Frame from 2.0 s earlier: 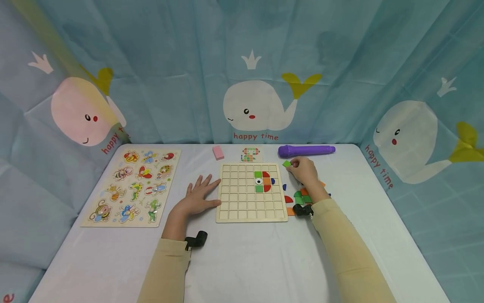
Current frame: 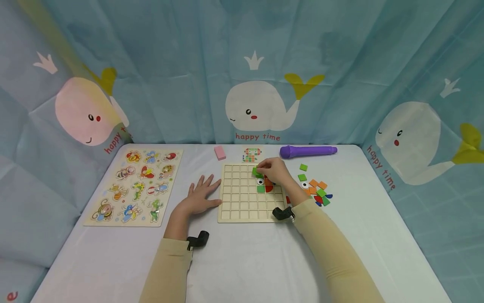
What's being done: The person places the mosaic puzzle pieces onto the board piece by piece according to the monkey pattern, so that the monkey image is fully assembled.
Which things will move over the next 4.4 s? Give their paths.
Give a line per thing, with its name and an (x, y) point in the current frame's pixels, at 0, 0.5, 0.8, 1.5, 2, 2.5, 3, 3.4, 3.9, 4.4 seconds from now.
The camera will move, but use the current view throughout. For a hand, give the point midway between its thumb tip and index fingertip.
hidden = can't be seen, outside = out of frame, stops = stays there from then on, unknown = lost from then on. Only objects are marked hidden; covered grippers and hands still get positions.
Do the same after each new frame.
right hand: (252, 170) (250, 171) (250, 173) (252, 171) (269, 166) (290, 164) (297, 167) (299, 168) (299, 169) (293, 170)

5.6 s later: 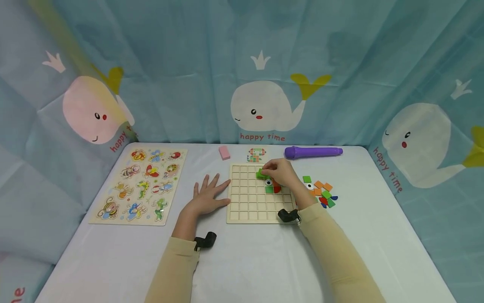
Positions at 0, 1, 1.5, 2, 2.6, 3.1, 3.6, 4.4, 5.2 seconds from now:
light green square tile: (261, 172) (252, 175) stops
red quarter-circle tile: (299, 201) (299, 201) (299, 201) (299, 201) (299, 201) (299, 201) (298, 201) (299, 187) (279, 171)
right hand: (257, 172) (246, 173) (249, 171) (263, 170) (283, 173) (293, 184) (294, 202) (295, 190) (274, 171)

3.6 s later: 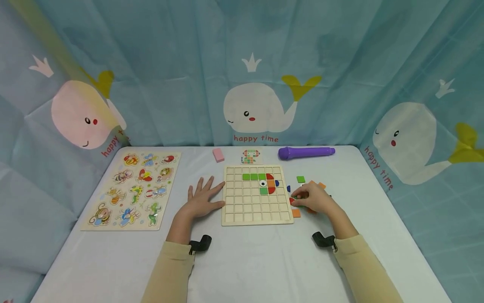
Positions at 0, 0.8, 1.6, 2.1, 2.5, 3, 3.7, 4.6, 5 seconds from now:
red quarter-circle tile: (292, 201) (293, 187) (273, 172) (258, 172) (244, 173) (238, 176) stops
right hand: (288, 202) (289, 190) (268, 172) (254, 171) (240, 171) (233, 173) (238, 174) (275, 172) (293, 173)

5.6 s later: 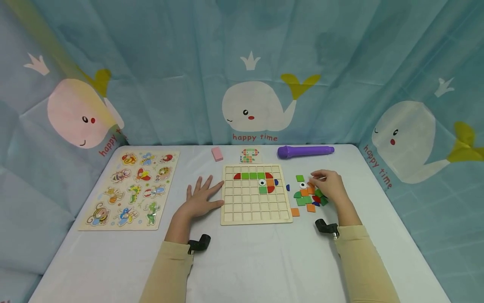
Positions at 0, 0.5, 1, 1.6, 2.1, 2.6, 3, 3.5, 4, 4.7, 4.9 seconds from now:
orange square tile: (311, 183) (311, 183) (309, 184) (309, 182) (298, 174) (281, 174) (269, 175) (252, 180) (241, 182) (237, 183) (237, 182)
right hand: (308, 177) (310, 183) (310, 184) (307, 183) (296, 176) (279, 172) (266, 173) (249, 178) (237, 181) (232, 182) (232, 182)

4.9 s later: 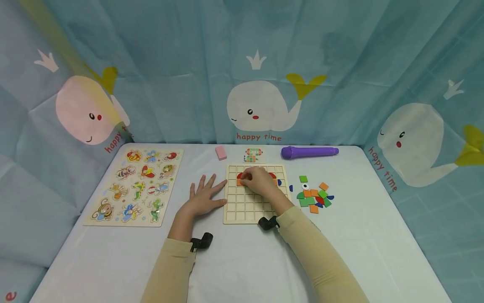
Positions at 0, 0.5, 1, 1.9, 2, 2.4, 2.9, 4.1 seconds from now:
blue semicircle tile: (291, 189) (291, 189) (291, 189) (291, 189) (291, 187) (292, 187) (292, 186) (254, 179)
right hand: (235, 182) (239, 184) (248, 181) (286, 184) (287, 186) (287, 188) (288, 188) (250, 177)

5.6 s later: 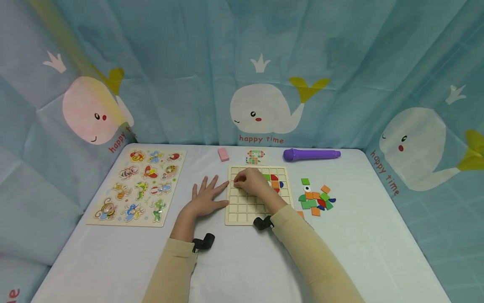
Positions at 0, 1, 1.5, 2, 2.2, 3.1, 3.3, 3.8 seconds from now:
right hand: (228, 185) (254, 183) (272, 184) (291, 180) (301, 178) (305, 190) (304, 189) (301, 188)

